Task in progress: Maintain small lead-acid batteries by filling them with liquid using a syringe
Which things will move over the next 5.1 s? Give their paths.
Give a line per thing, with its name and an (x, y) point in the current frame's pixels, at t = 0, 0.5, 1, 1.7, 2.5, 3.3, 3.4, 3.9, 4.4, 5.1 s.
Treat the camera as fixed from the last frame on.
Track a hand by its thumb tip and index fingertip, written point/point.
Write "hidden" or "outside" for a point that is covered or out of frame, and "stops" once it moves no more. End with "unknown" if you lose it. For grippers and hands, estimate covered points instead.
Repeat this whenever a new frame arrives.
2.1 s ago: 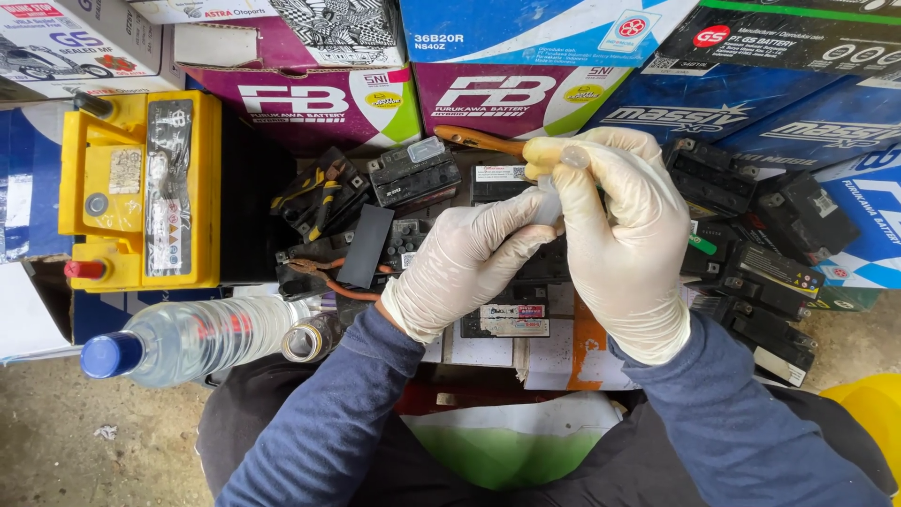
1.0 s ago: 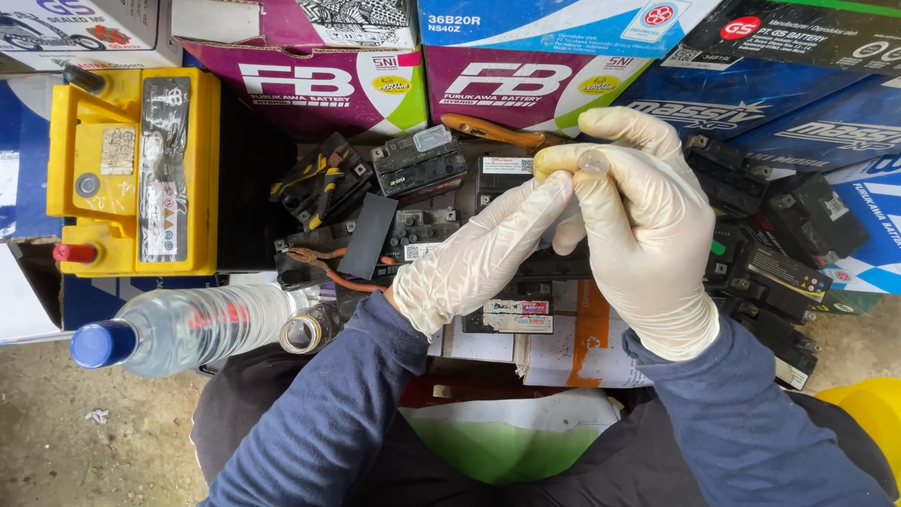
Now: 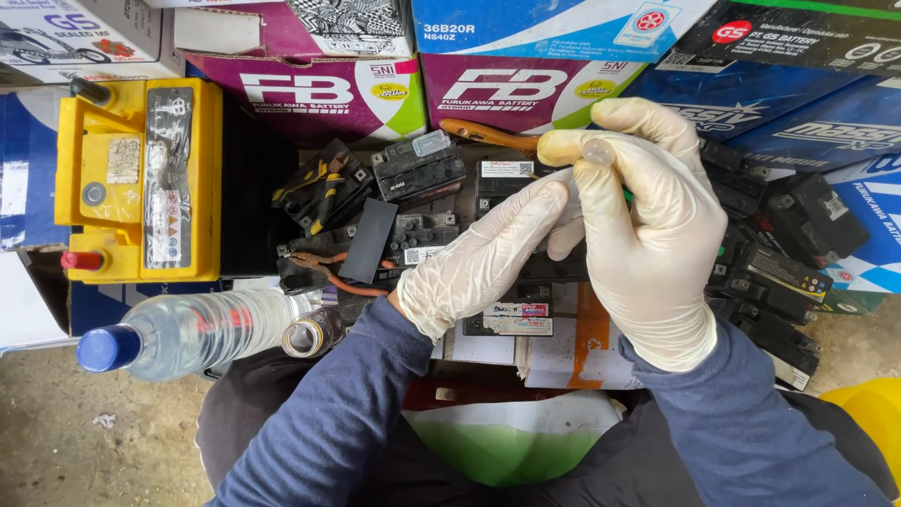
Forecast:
clear plastic syringe with needle: (572, 196) (569, 199) (570, 200) (571, 201) (590, 193) (588, 219) (596, 235) (586, 334) (422, 414) (371, 407)
left hand: (561, 194)/(599, 211) (559, 200)/(581, 223) (557, 202)/(595, 191) (559, 201)/(591, 197) (575, 200)/(611, 187) (554, 181)/(593, 153) (569, 202)/(612, 163) (486, 428)/(498, 429) (353, 414)/(378, 379) (323, 383)/(360, 350)
right hand: (594, 149)/(559, 140) (591, 154)/(560, 145) (590, 156)/(559, 147) (597, 156)/(560, 148) (620, 146)/(575, 144) (592, 201)/(585, 170) (595, 219)/(596, 174) (673, 347)/(660, 301) (487, 428)/(486, 392) (408, 447)/(394, 388)

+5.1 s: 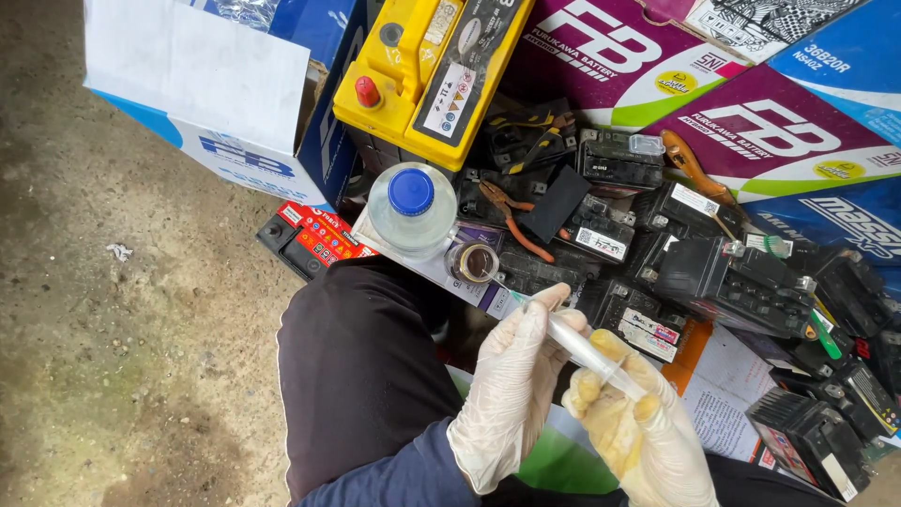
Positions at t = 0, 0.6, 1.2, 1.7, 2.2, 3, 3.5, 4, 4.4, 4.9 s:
clear plastic syringe with needle: (580, 348) (566, 332) (548, 315) (546, 310) (605, 343) outside outside outside outside outside
left hand: (536, 307)/(567, 293) (529, 302)/(558, 297) (517, 289)/(547, 287) (513, 285)/(543, 283) (554, 293)/(592, 300) outside (879, 227)/(884, 215) (884, 262)/outside (891, 300)/(897, 279) (878, 295)/(895, 269)
right hand: (651, 397)/(599, 341) (631, 366)/(580, 325) (595, 341)/(574, 313) (590, 334)/(567, 303) (625, 367)/(633, 334) outside outside outside outside outside

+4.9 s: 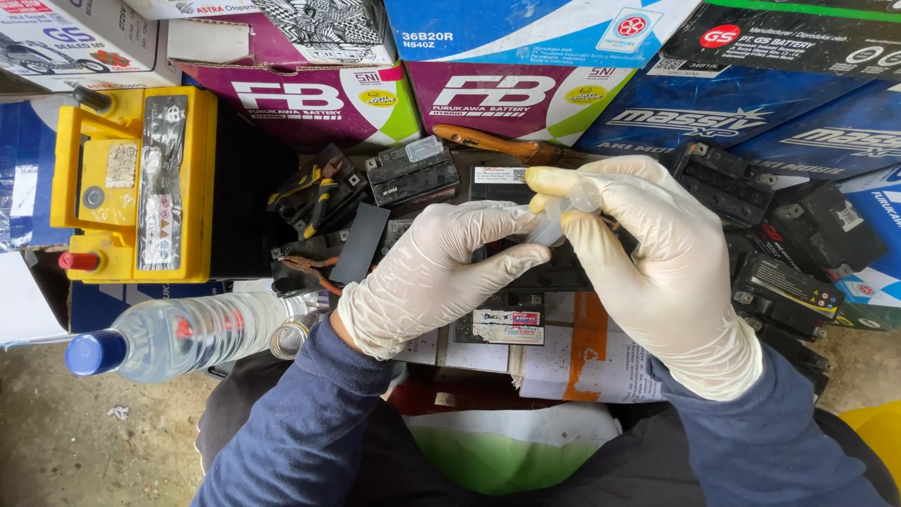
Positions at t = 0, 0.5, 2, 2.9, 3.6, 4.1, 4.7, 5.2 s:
left hand: (545, 259)/(557, 222) (541, 257)/(558, 225) (543, 252)/(560, 214) (534, 221)/(569, 200) (538, 212)/(550, 237) (547, 211)/(557, 241) (540, 210)/(539, 249) (538, 211)/(537, 255)
right hand: (573, 204)/(548, 174) (569, 199)/(542, 190) (567, 165)/(542, 147) (562, 173)/(538, 162) (556, 176)/(536, 168) (564, 171)/(544, 156) (562, 166)/(543, 159) (558, 168)/(540, 156)

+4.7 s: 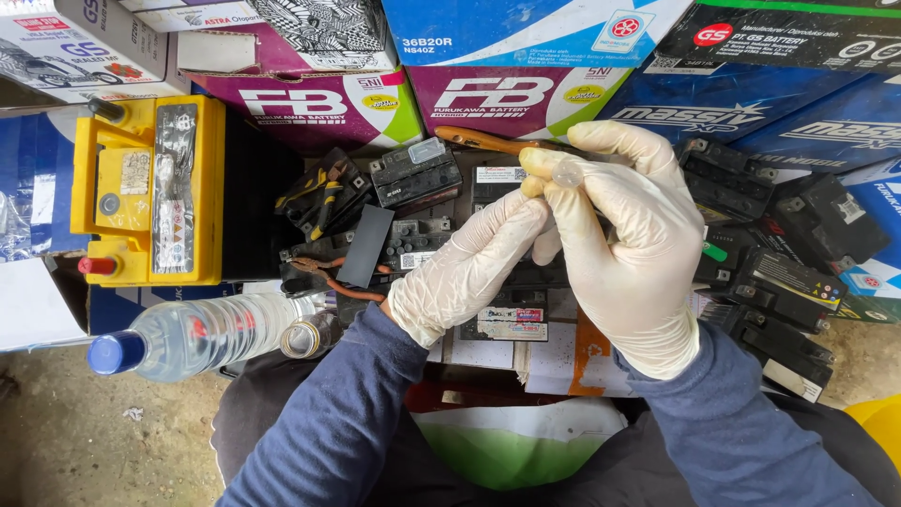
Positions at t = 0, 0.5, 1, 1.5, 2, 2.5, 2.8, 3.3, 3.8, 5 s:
clear plastic syringe with needle: (549, 211) (547, 213) (547, 212) (572, 202) (567, 209) (568, 211) (563, 214) stops
left hand: (538, 210)/(538, 248) (537, 211)/(537, 254) (536, 211)/(538, 251) (555, 218)/(575, 245) (549, 221)/(591, 201) (552, 220)/(599, 226) (540, 218)/(572, 179) (542, 225)/(566, 179) stops
right hand: (558, 168)/(540, 161) (554, 169)/(537, 158) (551, 170)/(536, 158) (598, 150)/(577, 141) (591, 158)/(574, 152) (597, 161)/(582, 159) (585, 162)/(563, 163) stops

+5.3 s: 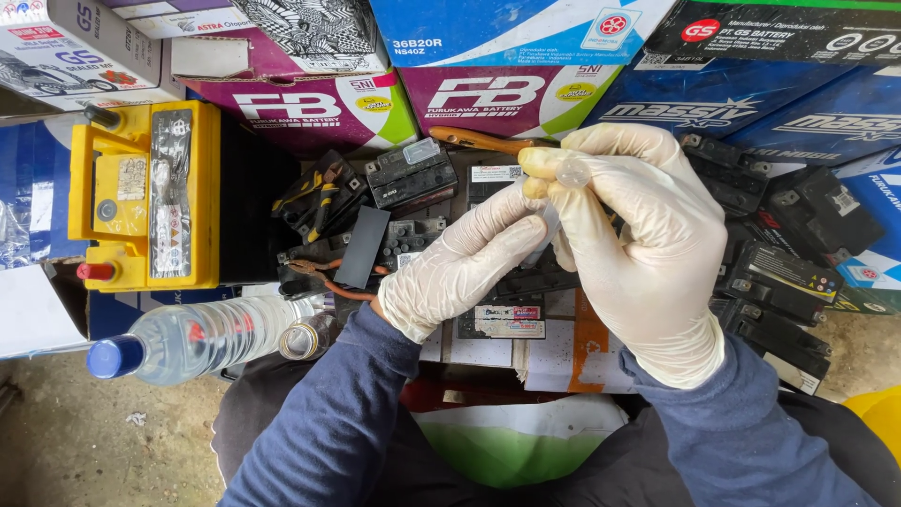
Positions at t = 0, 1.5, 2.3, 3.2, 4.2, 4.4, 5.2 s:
clear plastic syringe with needle: (549, 217) (565, 215) (568, 214) (553, 224) (554, 210) (558, 206) (564, 206)
left hand: (535, 232)/(555, 183) (545, 225)/(586, 237) (547, 223)/(585, 221) (539, 234)/(569, 211) (544, 224)/(581, 202) (548, 219)/(577, 212) (544, 220)/(585, 215)
right hand: (567, 170)/(547, 167) (564, 306)/(555, 216) (561, 223)/(540, 201) (576, 190)/(543, 173) (579, 174)/(544, 170) (577, 164)/(544, 157) (597, 191)/(571, 137)

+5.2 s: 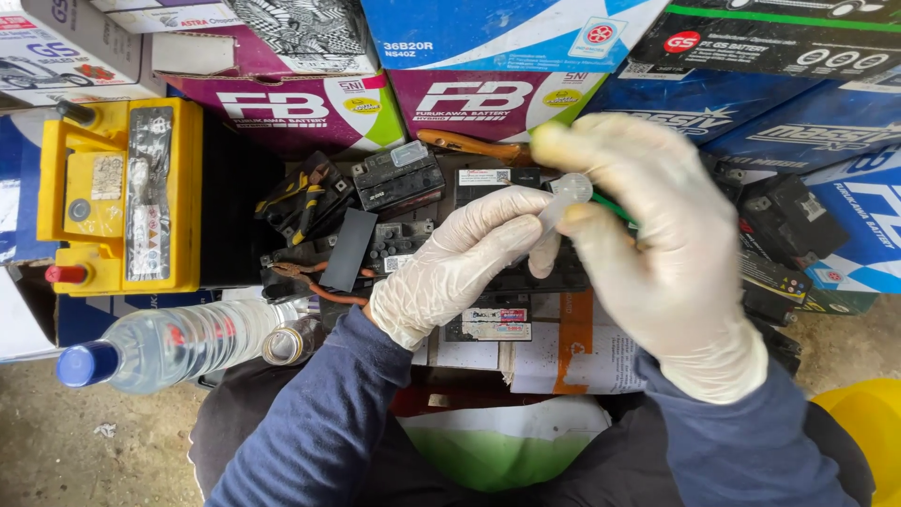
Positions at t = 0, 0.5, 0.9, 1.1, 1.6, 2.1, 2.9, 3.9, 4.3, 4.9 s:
clear plastic syringe with needle: (555, 210) (533, 201) (522, 197) (517, 194) (516, 325) (401, 491) (315, 471) (299, 439) (297, 429) (298, 420)
left hand: (535, 223)/(575, 219) (523, 208)/(565, 217) (511, 201)/(549, 207) (505, 196)/(548, 203) (516, 323)/(545, 331) (426, 493)/(441, 492) (282, 432)/(321, 401) (278, 405)/(305, 384) (283, 401)/(313, 375) (287, 397)/(314, 371)
right hand: (589, 195)/(563, 142) (896, 181)/(864, 124) (800, 182)/(771, 136) (749, 195)/(727, 153) (655, 315)/(651, 227) outside/(396, 443) outside/(321, 440) outside/(302, 406) (264, 501)/(291, 404) (265, 476)/(290, 400)

